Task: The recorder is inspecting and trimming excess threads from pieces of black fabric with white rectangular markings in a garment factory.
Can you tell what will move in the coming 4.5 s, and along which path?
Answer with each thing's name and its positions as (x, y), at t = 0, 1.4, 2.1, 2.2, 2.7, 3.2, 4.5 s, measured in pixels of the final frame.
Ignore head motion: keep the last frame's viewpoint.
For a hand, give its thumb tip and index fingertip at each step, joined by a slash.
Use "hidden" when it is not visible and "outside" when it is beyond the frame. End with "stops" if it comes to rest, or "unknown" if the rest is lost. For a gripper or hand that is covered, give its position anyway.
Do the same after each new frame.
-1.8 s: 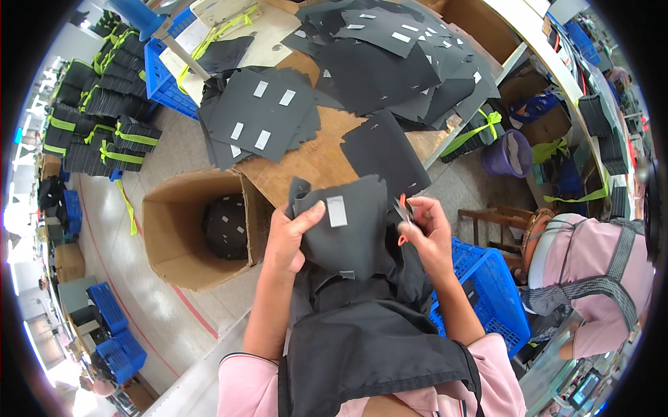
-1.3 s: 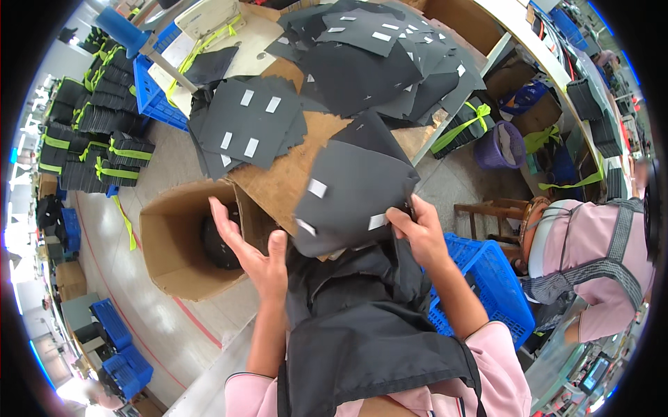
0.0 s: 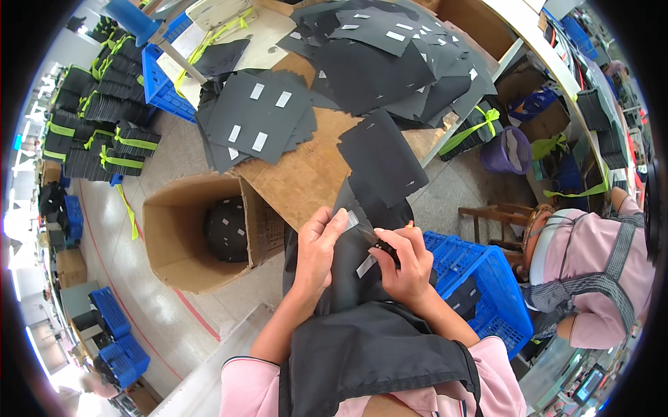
black fabric piece with white rectangles: (355, 248) (347, 232) (346, 233) (346, 232) (241, 152) (242, 124) (255, 119)
black fabric piece with white rectangles: (382, 157) (382, 157) (382, 157) (382, 157) (382, 157) (382, 158) (361, 202)
thread snips with orange tie: (380, 245) (381, 254) (375, 252) (375, 250) (395, 220) (431, 181) (404, 235)
left hand: (341, 209)/(345, 222) (308, 205)/(319, 205) (308, 204)/(322, 204) (309, 203)/(322, 204) (201, 151)/(214, 148) (287, 113)/(261, 98) (337, 195)/(327, 184)
right hand: (373, 244)/(378, 229) (374, 258)/(379, 242) (375, 261)/(377, 243) (375, 257)/(376, 240) (390, 230)/(394, 212) (421, 180)/(437, 162) (413, 212)/(403, 209)

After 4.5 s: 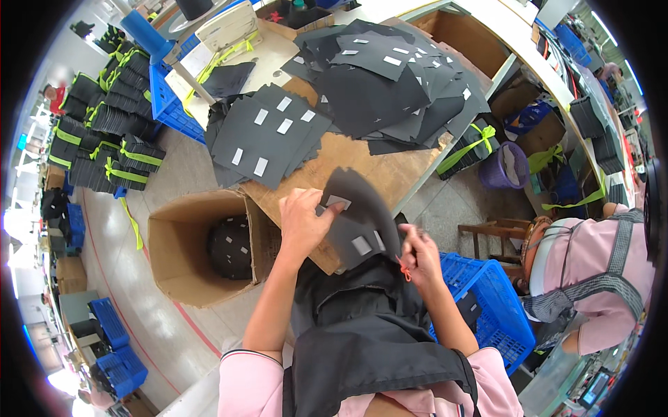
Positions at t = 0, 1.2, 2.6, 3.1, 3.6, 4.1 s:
black fabric piece with white rectangles: (361, 219) (359, 272) (360, 271) (362, 268) (347, 268) (346, 268)
thread snips with orange tie: (403, 250) (387, 240) (398, 239) (402, 232) (364, 245) (378, 244)
left hand: (339, 213)/(329, 202) (368, 247)/(367, 240) (369, 250)/(368, 245) (346, 252)/(354, 236) (346, 252)/(353, 229) (342, 249)/(349, 227)
right hand: (411, 228)/(402, 226) (395, 249)/(392, 232) (401, 247)/(398, 232) (388, 241)/(393, 227) (374, 253)/(370, 237) (379, 249)/(379, 237)

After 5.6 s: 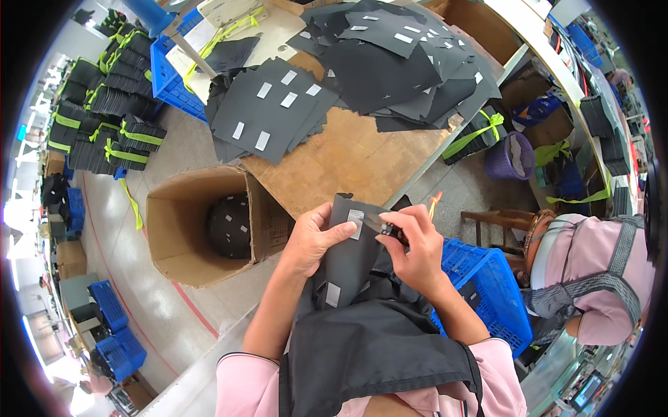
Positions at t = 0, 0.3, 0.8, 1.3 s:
black fabric piece with white rectangles: (350, 253) (350, 253) (350, 252) (367, 254)
thread snips with orange tie: (386, 228) (384, 232) (390, 229) (389, 212)
right hand: (385, 230)/(390, 212) (381, 235)/(387, 221) (383, 232)/(390, 217) (373, 217)/(385, 212)

